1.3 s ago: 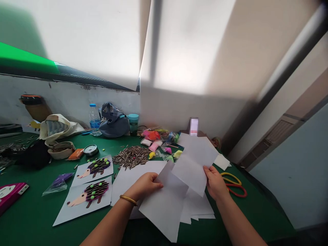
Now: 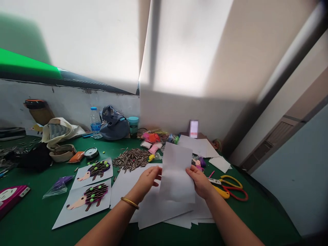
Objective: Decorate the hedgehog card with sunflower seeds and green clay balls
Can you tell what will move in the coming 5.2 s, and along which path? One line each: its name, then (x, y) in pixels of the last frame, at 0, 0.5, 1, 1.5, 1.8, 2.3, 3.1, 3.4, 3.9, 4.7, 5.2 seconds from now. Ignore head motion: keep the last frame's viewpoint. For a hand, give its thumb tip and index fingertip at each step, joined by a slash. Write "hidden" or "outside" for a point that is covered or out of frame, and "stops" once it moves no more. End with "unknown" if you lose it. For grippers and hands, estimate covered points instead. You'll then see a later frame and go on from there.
white paper piece: (177, 173) (161, 173) (164, 165) (162, 165) (169, 164) (165, 170) (163, 172) (163, 172) (165, 175) stops
left hand: (160, 170)/(165, 172) (154, 171)/(155, 168) (158, 172)/(161, 169) (161, 180)/(161, 178) (156, 169)/(163, 166) (158, 172)/(158, 168) (154, 169)/(155, 174) (154, 169)/(153, 175) (155, 171)/(153, 179) stops
right hand: (185, 169)/(182, 167) (174, 176)/(172, 166) (175, 174)/(174, 173) (175, 175)/(174, 174) (178, 168)/(176, 166) (177, 170)/(176, 163) (174, 170)/(173, 173) (174, 171)/(173, 173) (176, 168)/(176, 166) (177, 169)/(177, 170) (177, 169)/(177, 170)

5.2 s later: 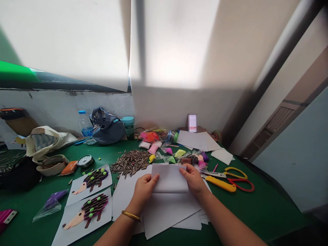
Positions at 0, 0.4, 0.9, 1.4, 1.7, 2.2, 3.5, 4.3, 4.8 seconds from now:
white paper piece: (170, 178) (169, 178) (170, 182) (173, 190) (168, 177) (170, 178) (168, 183) (170, 173) (171, 197)
left hand: (159, 175)/(157, 184) (159, 175)/(156, 184) (160, 177)/(156, 186) (163, 179)/(161, 181) (168, 184)/(168, 177) (162, 178)/(163, 184) (155, 172)/(159, 173) (158, 174)/(159, 175) (163, 183)/(166, 185)
right hand: (180, 169)/(180, 169) (180, 168)/(180, 170) (180, 174)/(181, 175) (177, 180)/(177, 182) (175, 174)/(174, 175) (177, 173)/(176, 174) (174, 178)/(176, 179) (175, 175)/(174, 175) (177, 180)/(173, 174)

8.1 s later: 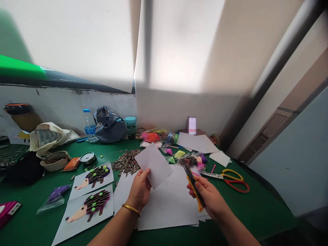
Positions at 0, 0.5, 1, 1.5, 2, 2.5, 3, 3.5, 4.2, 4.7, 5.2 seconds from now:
white paper piece: (154, 165) (150, 164) (148, 164) (151, 165) (150, 165) (154, 167) (154, 167) (159, 171) (161, 173) (155, 168) (150, 164)
yellow utility knife: (195, 187) (192, 192) (180, 205) (181, 205) (179, 206) (181, 205) (183, 205) (184, 205) (185, 204) (189, 198) (187, 208)
left hand: (150, 168)/(149, 164) (146, 166)/(145, 162) (144, 166)/(143, 162) (147, 166)/(147, 161) (144, 164)/(146, 162) (147, 166)/(148, 163) (147, 166)/(149, 163) (151, 168)/(154, 166) (154, 170)/(157, 168) (151, 167)/(152, 163) (146, 164)/(147, 161)
right hand: (195, 180)/(188, 180) (187, 197)/(186, 194) (180, 203)/(171, 200) (180, 199)/(171, 196) (180, 199)/(171, 194) (180, 200)/(171, 195) (182, 199)/(173, 198) (181, 197)/(173, 196) (182, 193)/(174, 189) (189, 192)/(179, 187) (188, 203)/(177, 199)

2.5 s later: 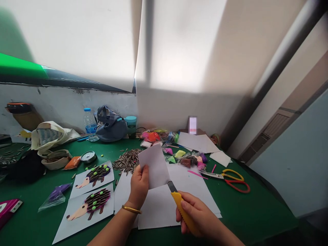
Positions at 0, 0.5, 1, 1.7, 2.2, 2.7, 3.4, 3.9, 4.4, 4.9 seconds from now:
white paper piece: (154, 166) (155, 166) (159, 170) (161, 172) (156, 167) (151, 164) (152, 165) (156, 168) (164, 175) (165, 175)
yellow utility knife: (181, 204) (184, 204) (184, 204) (185, 203) (189, 197) (188, 207) (187, 208) (185, 201) (188, 194) (187, 193)
left hand: (147, 165)/(149, 163) (148, 165)/(149, 162) (152, 167)/(154, 165) (155, 169)/(157, 167) (151, 166)/(152, 162) (146, 163)/(147, 160) (146, 163)/(147, 160) (152, 166)/(153, 163) (157, 170)/(160, 167) (159, 171)/(161, 169)
right hand: (180, 199)/(172, 194) (182, 198)/(173, 197) (181, 196)/(173, 196) (182, 192)/(174, 188) (189, 191)/(179, 187) (188, 202)/(177, 198) (186, 203)/(176, 202) (184, 194)/(175, 193) (185, 184)/(177, 181) (184, 182)/(176, 179)

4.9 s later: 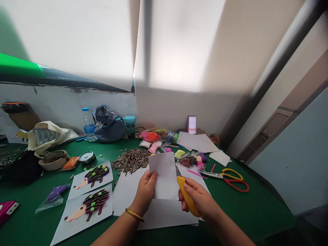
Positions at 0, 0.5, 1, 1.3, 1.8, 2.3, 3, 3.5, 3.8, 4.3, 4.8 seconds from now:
white paper piece: (164, 176) (166, 178) (160, 173) (160, 172) (164, 176) (170, 193) (170, 191) stops
yellow utility knife: (186, 193) (188, 192) (208, 181) (221, 184) (235, 193) stops
stack of white paper: (174, 206) (174, 206) (174, 206) (174, 206) (174, 206) (174, 206) (174, 206) (174, 206) (174, 206) (174, 206) (186, 209)
left hand: (158, 171)/(160, 169) (160, 173)/(162, 171) (155, 169)/(157, 168) (156, 169)/(157, 167) (159, 172)/(160, 171) (151, 168)/(151, 165) (173, 218)/(171, 191) (172, 215)/(171, 191) (173, 219)/(171, 189) (169, 223)/(171, 185) (171, 221)/(170, 185)
right hand: (184, 182)/(176, 179) (186, 181)/(178, 178) (206, 182)/(202, 173) (226, 187)/(217, 177) (172, 175)/(171, 171) (176, 184)/(170, 182) (172, 175)/(170, 175) (177, 161)/(175, 161) (176, 157)/(175, 158) (174, 171)/(169, 168) (180, 182)/(174, 176)

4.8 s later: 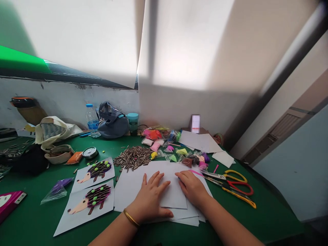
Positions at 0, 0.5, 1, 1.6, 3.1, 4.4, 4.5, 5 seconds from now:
white marker with blue end: hidden hidden (180, 172) (172, 176) (179, 187) (183, 181) (179, 183) (174, 187)
stack of white paper: (187, 211) (181, 204) (176, 206) stops
left hand: (171, 219)/(171, 184) (172, 209)/(169, 182) (173, 204)/(169, 183) (161, 179)/(163, 176) (158, 178)/(158, 179) (163, 200)/(162, 181) (162, 199)/(161, 181) (160, 197)/(160, 180)
right hand: (181, 181)/(175, 175) (180, 175)/(174, 170) (185, 175)/(177, 167) (173, 180)/(172, 170) (172, 198)/(169, 184) (177, 179)/(174, 176) (174, 181)/(171, 181) (168, 185)/(165, 186)

